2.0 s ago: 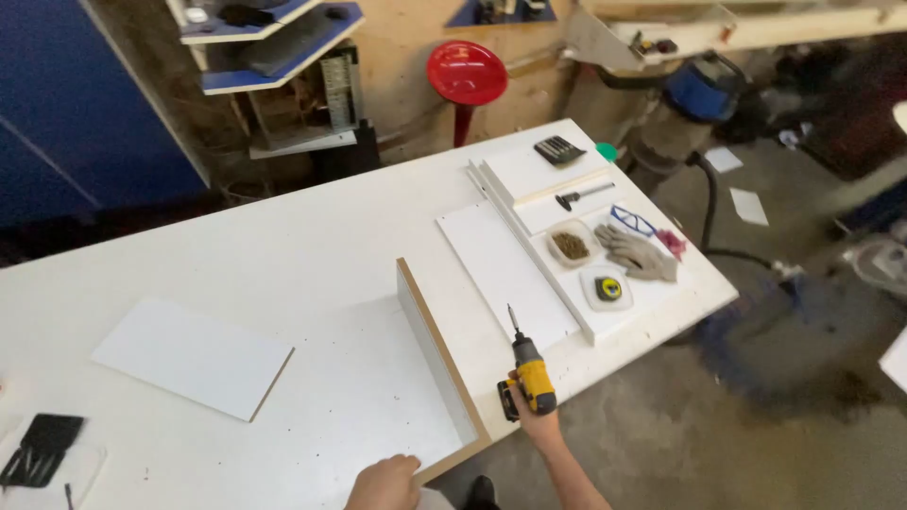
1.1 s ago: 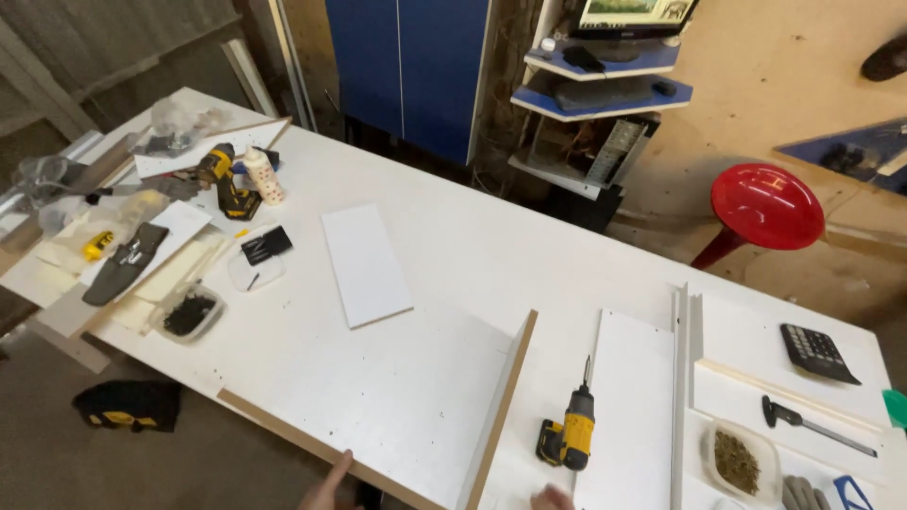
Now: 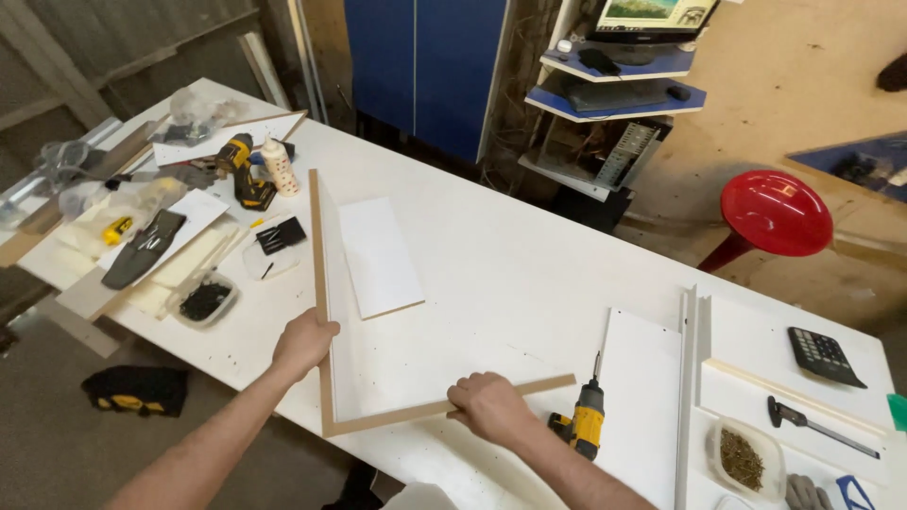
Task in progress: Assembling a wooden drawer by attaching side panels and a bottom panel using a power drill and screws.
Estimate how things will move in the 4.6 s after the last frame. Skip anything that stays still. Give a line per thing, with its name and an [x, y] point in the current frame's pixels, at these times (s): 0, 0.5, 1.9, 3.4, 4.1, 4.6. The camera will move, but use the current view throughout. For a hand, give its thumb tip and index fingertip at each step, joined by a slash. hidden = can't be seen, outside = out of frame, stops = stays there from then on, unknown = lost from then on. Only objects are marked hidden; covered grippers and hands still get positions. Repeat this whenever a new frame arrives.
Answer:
L-shaped white drawer frame of two joined panels: [335, 337] [412, 288] [405, 250] [420, 261] stops
white side panel with drilled holes: [638, 404] [638, 404] [638, 404] [635, 415] [673, 416] outside
left hand: [331, 326]/[332, 335] [414, 281]/[417, 282] [409, 244]/[411, 238] [591, 494]/[577, 481] outside/[609, 501] [602, 425]/[587, 375]
right hand: [449, 415]/[466, 409] [430, 421]/[442, 430] [388, 348]/[396, 362] [632, 484]/[660, 499] [714, 470]/[709, 501] outside

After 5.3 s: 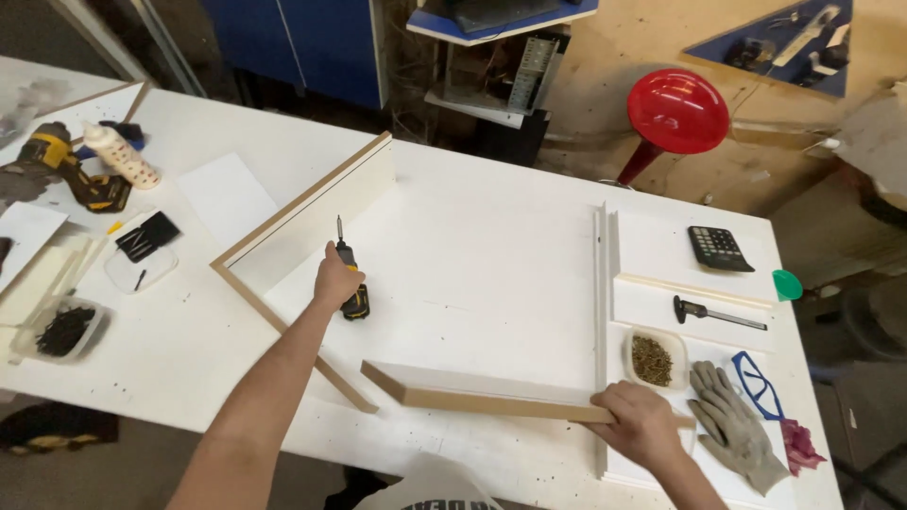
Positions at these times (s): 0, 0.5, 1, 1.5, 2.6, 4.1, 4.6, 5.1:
yellow and black cordless driver with long bit: [350, 279] [347, 278] [344, 277] [344, 277] [344, 277] [485, 422] [483, 404] [484, 395]
L-shaped white drawer frame of two joined panels: [298, 234] [298, 234] [298, 230] [296, 221] [293, 215] [283, 213] stops
white side panel with drilled holes: [517, 397] [508, 377] [472, 346] [439, 327] [431, 315] [421, 318] stops
left hand: [358, 275]/[329, 243] [360, 291]/[324, 264] [326, 410]/[334, 396] [323, 400]/[330, 384] [328, 403]/[342, 375] unknown
right hand: [576, 417]/[593, 406] [548, 365]/[556, 349] [494, 337]/[503, 319] [459, 321]/[470, 299] [434, 316]/[442, 281] [443, 441]/[470, 456] [461, 408]/[481, 421] [461, 396]/[483, 409]

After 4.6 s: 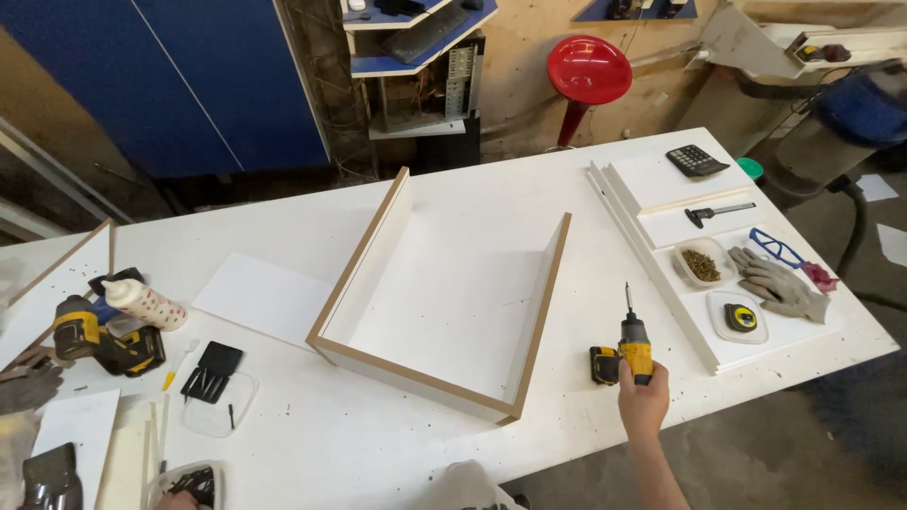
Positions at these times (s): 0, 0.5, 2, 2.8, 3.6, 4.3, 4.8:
yellow and black cordless driver with long bit: [632, 354] [623, 348] [766, 464] outside [644, 423] [642, 391] [639, 387]
black screw: hidden [259, 418] [692, 405] [610, 466] [646, 332] [639, 310] [633, 307]
right hand: [626, 363]/[642, 366] [614, 356]/[631, 358] [710, 475]/[711, 468] outside [614, 419]/[626, 409] [613, 415]/[630, 402] [490, 422]/[508, 392]

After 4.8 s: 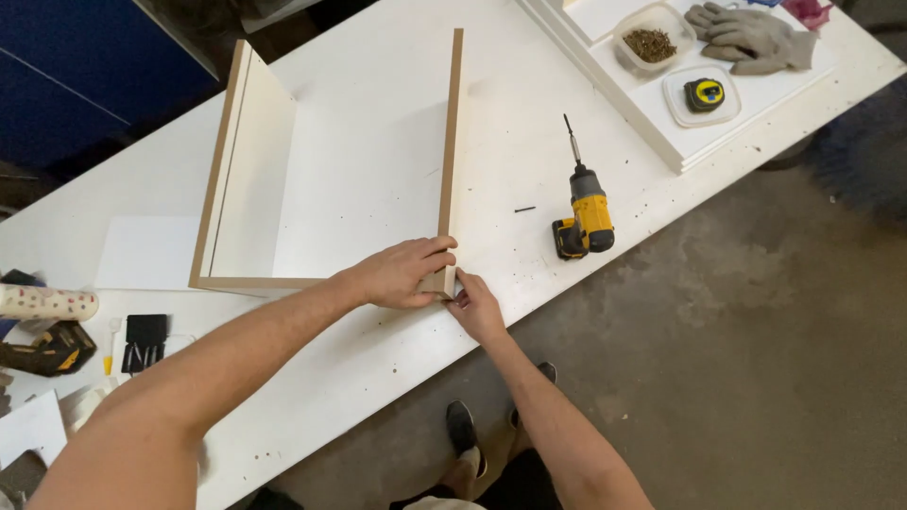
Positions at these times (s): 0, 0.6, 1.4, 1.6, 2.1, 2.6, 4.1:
yellow and black cordless driver with long bit: [588, 217] [588, 217] [588, 217] [588, 217] [607, 249] [586, 301] [561, 286]
black screw: [567, 123] [567, 123] [567, 123] [567, 123] [522, 174] [480, 284] [467, 279]
right hand: [447, 302]/[459, 266] [449, 303]/[458, 269] [451, 306]/[457, 270] [542, 275]/[578, 266] [573, 257]/[577, 264] [556, 330]/[562, 337] [532, 321]/[552, 338]

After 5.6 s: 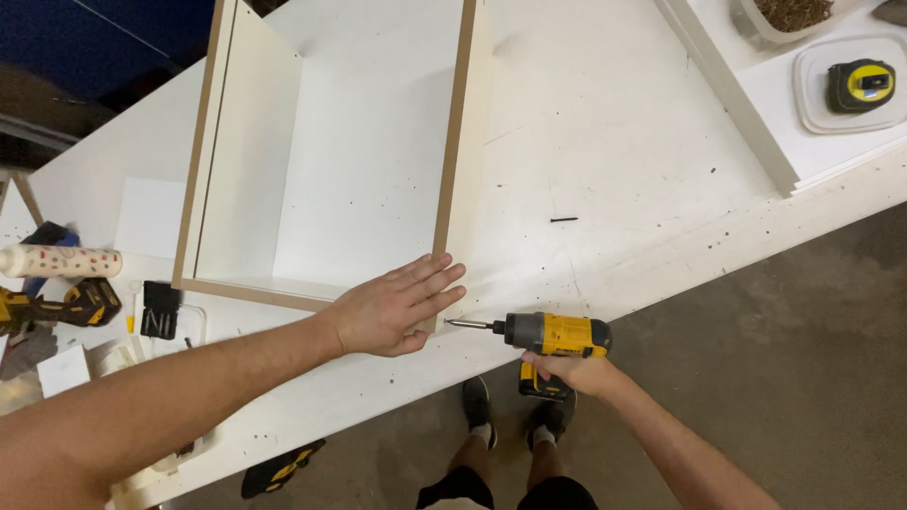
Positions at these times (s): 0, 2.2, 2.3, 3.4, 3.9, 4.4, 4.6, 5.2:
yellow and black cordless driver with long bit: [556, 337] [728, 419] [731, 421] [625, 486] [601, 386] [587, 348] [582, 344] [580, 344]
black screw: [564, 220] [613, 304] [612, 321] [462, 452] [489, 330] [480, 308] [476, 311] [479, 318]
left hand: [425, 328]/[464, 291] [604, 307]/[601, 299] [608, 324]/[607, 317] [486, 436]/[490, 435] [506, 324]/[511, 328] [494, 305]/[496, 307] [489, 306]/[493, 308] [428, 326]/[408, 308]

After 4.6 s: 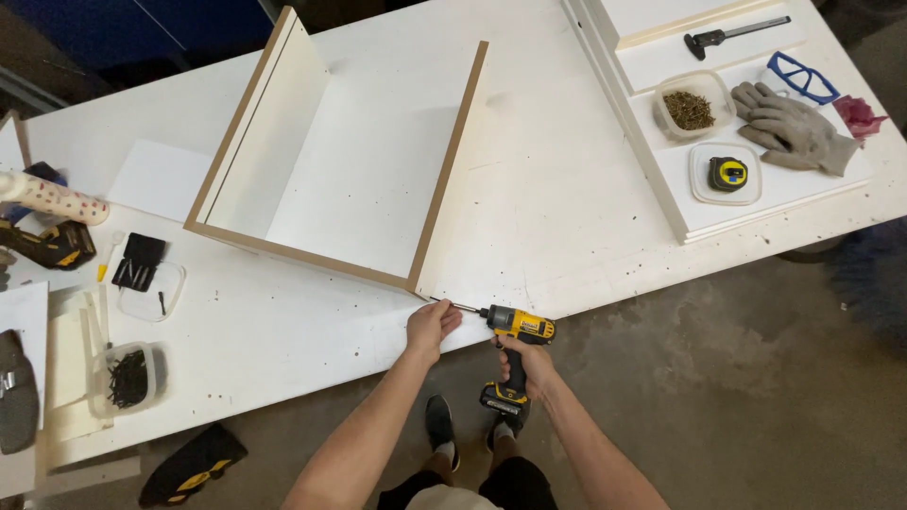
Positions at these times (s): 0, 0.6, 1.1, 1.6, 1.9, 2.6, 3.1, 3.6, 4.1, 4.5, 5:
yellow and black cordless driver with long bit: [519, 334] [517, 334] [516, 375] [509, 372] [505, 371] [500, 367] [494, 371] [455, 434] [615, 283] [636, 207] [639, 206]
L-shaped white drawer frame of two joined panels: [251, 146] [253, 144] [255, 175] [259, 171] [260, 171] [261, 171] [259, 169] [254, 172] [241, 179] [251, 179] [249, 163]
white side panel with drilled holes: [451, 170] [453, 170] [454, 212] [458, 208] [456, 207] [458, 207] [456, 207] [453, 212] [450, 214] [450, 217] [451, 204]
black screw: [437, 300] [440, 299] [436, 341] [435, 336] [433, 338] [429, 336] hidden hidden hidden hidden hidden
left hand: [447, 300]/[449, 304] [396, 299]/[382, 283] [395, 345]/[388, 323] [393, 345]/[388, 324] [396, 344]/[387, 323] [396, 344]/[387, 326] [394, 343]/[389, 322] [407, 342]/[379, 325] [394, 333]/[379, 327] [398, 329]/[377, 320] [339, 271]/[307, 280]
right hand: [495, 337]/[495, 345] [494, 340]/[495, 350] [492, 378]/[494, 387] [482, 379]/[487, 390] [480, 376]/[483, 388] [473, 376]/[474, 387] [467, 372]/[475, 394] [450, 437]/[460, 414] [587, 290]/[600, 278] [611, 214]/[629, 203] [615, 236]/[649, 219]

